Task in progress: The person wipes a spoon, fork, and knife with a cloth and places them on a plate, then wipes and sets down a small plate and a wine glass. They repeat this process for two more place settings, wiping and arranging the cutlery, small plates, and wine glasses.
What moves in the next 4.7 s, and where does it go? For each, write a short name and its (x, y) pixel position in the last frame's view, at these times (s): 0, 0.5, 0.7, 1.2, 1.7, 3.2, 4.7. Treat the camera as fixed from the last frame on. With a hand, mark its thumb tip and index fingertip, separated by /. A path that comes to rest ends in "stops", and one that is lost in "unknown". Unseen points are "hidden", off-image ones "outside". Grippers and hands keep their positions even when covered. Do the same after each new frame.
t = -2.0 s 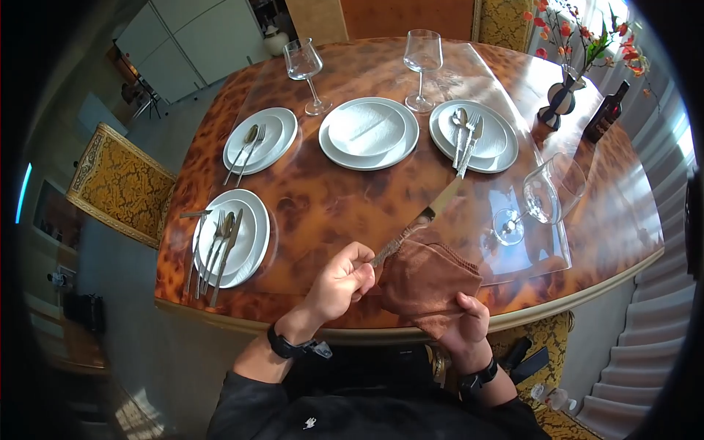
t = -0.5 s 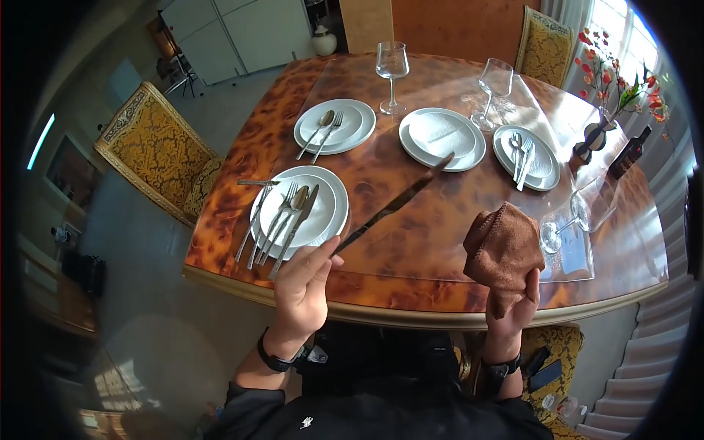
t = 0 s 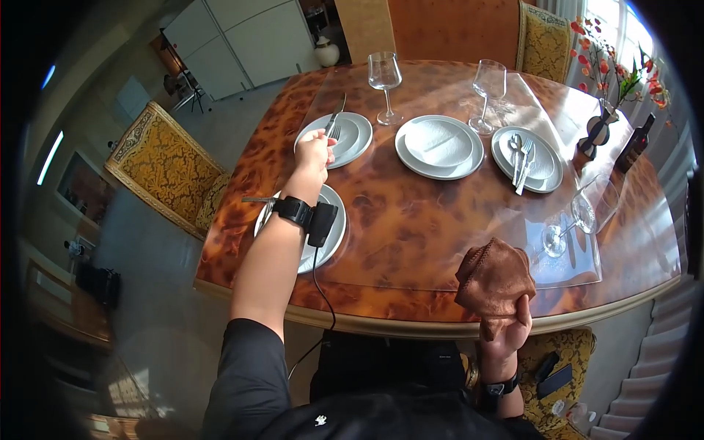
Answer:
brown cloth: (494, 279) (482, 286) (479, 289) (483, 295) (484, 293) (516, 266) (379, 218)
table knife: (332, 122) (338, 148) (338, 147) (336, 147) (336, 142) (332, 153) (332, 153)
small white plate: (438, 143) (438, 143) (438, 143) (438, 143) (438, 143) (438, 129) (369, 274)
left hand: (323, 136)/(326, 132) (335, 162)/(334, 162) (338, 167)/(329, 162) (328, 169)/(327, 163) (335, 157)/(328, 148) (421, 154)/(419, 155) (332, 253)/(372, 242)
right hand: (527, 296)/(509, 275) (515, 299)/(495, 279) (512, 300)/(491, 281) (512, 307)/(493, 289) (514, 306)/(496, 287) (542, 284)/(533, 260) (392, 274)/(373, 232)

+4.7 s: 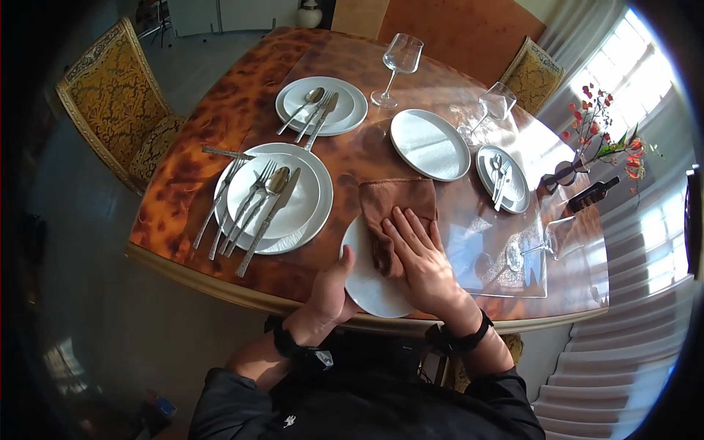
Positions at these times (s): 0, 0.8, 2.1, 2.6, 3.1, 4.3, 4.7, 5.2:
brown cloth: (396, 209) (426, 147) (416, 155) (459, 145) (479, 329) (465, 340) (467, 339) (479, 341)
small white plate: (380, 269) (370, 268) (360, 266) (401, 206) (458, 123) (434, 140) stops
left hand: (344, 241)/(379, 233) (329, 247)/(359, 246) (295, 246)/(339, 237) (327, 203)/(351, 181) (433, 113)/(440, 116) (415, 136)/(405, 136) (478, 170)/(477, 171) (496, 193)/(490, 199)
right hand: (398, 270)/(389, 224) (434, 174)/(423, 155) (422, 139)/(420, 144) (477, 158)/(459, 143) (498, 348)/(489, 313) (485, 357)/(476, 322) (484, 352)/(477, 321) (492, 358)/(490, 325)

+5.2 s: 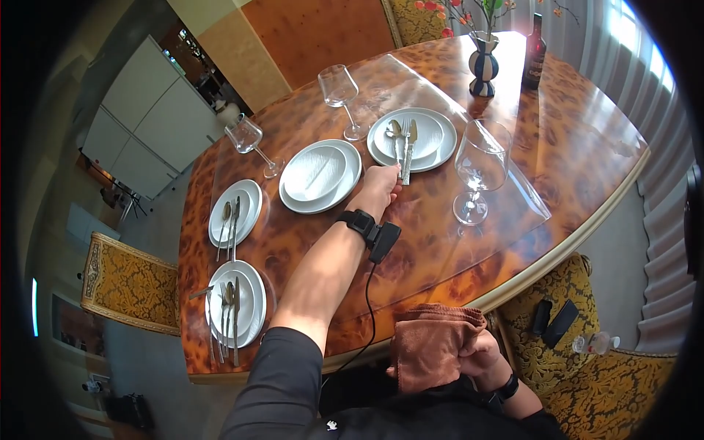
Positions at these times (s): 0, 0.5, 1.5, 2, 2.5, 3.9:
brown cloth: (432, 346) (424, 344) (413, 300) (371, 332) (427, 301) (470, 291)
metal spoon: (396, 145) (370, 124) (340, 342) (340, 326) (276, 224) (303, 192)
left hand: (399, 165)/(400, 175) (374, 161)/(379, 166) (314, 379)/(326, 379) (301, 365)/(305, 348) (272, 271)/(279, 270) (293, 214)/(284, 217)
right hand: (466, 355)/(441, 322) (455, 349)/(429, 321) (446, 302)/(415, 286) (399, 317)/(367, 311) (466, 297)/(436, 281) (503, 292)/(482, 272)

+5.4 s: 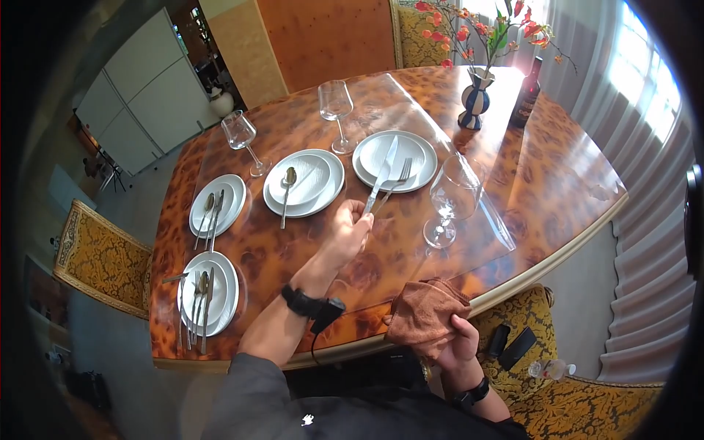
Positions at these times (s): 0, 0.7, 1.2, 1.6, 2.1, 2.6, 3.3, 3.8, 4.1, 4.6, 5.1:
brown cloth: (426, 315) (370, 286) (334, 308) (315, 327) (330, 306) (321, 320) (394, 309) (409, 314) (406, 311) stops
metal fork: (392, 189) (327, 329) (336, 350) (277, 311) (293, 324) (282, 297) (301, 182) (316, 192) (315, 193) (306, 193) (303, 195)
table knife: (382, 176) (310, 312) (316, 332) (283, 314) (295, 340) (290, 312) (283, 183) (307, 189) (305, 191) (291, 186) (290, 182)
left hand: (370, 214)/(368, 213) (301, 351)/(307, 346) (299, 366)/(310, 363) (265, 345)/(266, 330) (261, 347)/(265, 330) (255, 329)/(257, 309) (296, 204)/(298, 201) (318, 198)/(320, 197) (314, 200)/(319, 197) (303, 204)/(303, 197) (300, 209)/(299, 198)
right hand: (455, 318)/(432, 295) (393, 302)/(375, 279) (375, 293)/(343, 291) (345, 313)/(326, 303) (355, 295)/(329, 289) (347, 303)/(323, 295) (431, 307)/(408, 286) (444, 313)/(424, 293) (440, 310)/(420, 289) unknown

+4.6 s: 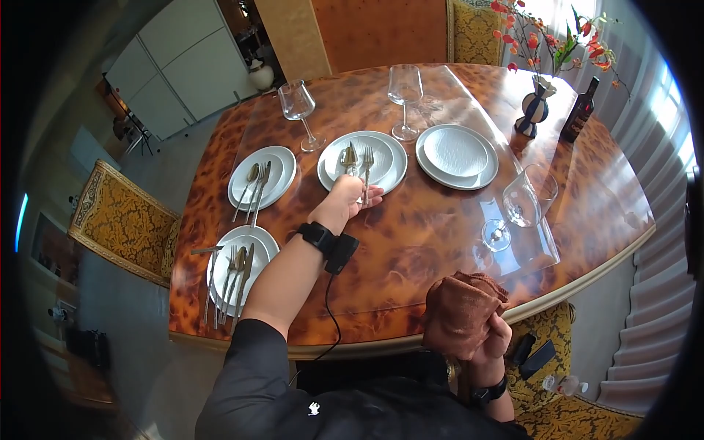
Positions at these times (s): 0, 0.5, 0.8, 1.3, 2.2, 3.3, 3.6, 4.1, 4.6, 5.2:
brown cloth: (465, 312) (462, 312) (463, 314) (465, 314) (467, 321) (445, 322) (409, 323) (384, 330) (371, 329) (351, 332)
table knife: (353, 167) (352, 163) (351, 162) (335, 146) (373, 177) stops
table knife: (208, 250) (208, 250) (208, 250) (208, 250) (208, 250) (208, 250) (208, 250) (210, 249) (212, 244) (197, 271)
left hand: (365, 187)/(365, 180) (361, 192)/(360, 181) (360, 186)/(360, 176) (344, 175)/(347, 173) (378, 190)/(384, 194) (273, 311)/(292, 307) (183, 273)/(188, 270) (200, 253)/(208, 246) (193, 250)/(197, 247) (196, 292)/(199, 298)

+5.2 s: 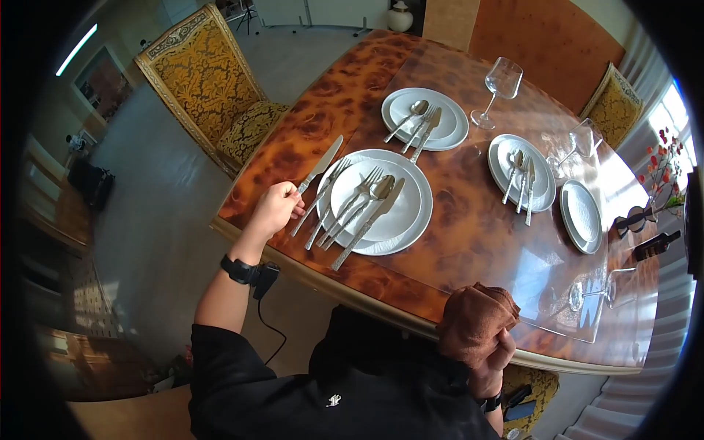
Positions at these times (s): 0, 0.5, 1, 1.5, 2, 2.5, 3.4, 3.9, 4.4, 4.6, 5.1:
brown cloth: (476, 322) (468, 326) (470, 329) (472, 331) (477, 335) (523, 352) (550, 371) (550, 370) (548, 370) (541, 367) (519, 349)
table knife: (316, 170) (308, 204) (311, 204) (308, 196) (277, 178) (585, 200) (580, 222) (581, 227) (588, 225) (582, 245) (498, 267)
metal fork: (319, 198) (319, 198) (323, 198) (320, 196) (288, 169) (587, 192) (580, 223) (580, 228) (589, 225) (586, 244) (510, 263)
metal spoon: (321, 222) (321, 222) (321, 222) (323, 201) (301, 170) (602, 220) (588, 229) (589, 231) (600, 228) (599, 249) (525, 266)
left hand: (297, 193)/(297, 201) (305, 214)/(306, 222) (312, 223)/(313, 225) (308, 219)/(310, 217) (286, 207)/(287, 198) (576, 233)/(577, 226) (579, 237)/(580, 236) (582, 238)/(582, 241) (590, 240)/(588, 240) (580, 272)/(579, 268) (490, 305)/(494, 298)
right hand: (504, 331)/(487, 305) (495, 334)/(480, 310) (498, 337)/(482, 313) (499, 339)/(484, 314) (504, 341)/(485, 315) (543, 361)/(531, 335) (560, 380)/(557, 358) (560, 380)/(557, 357) (560, 380)/(556, 356) (557, 377)/(548, 352) (538, 361)/(531, 337)

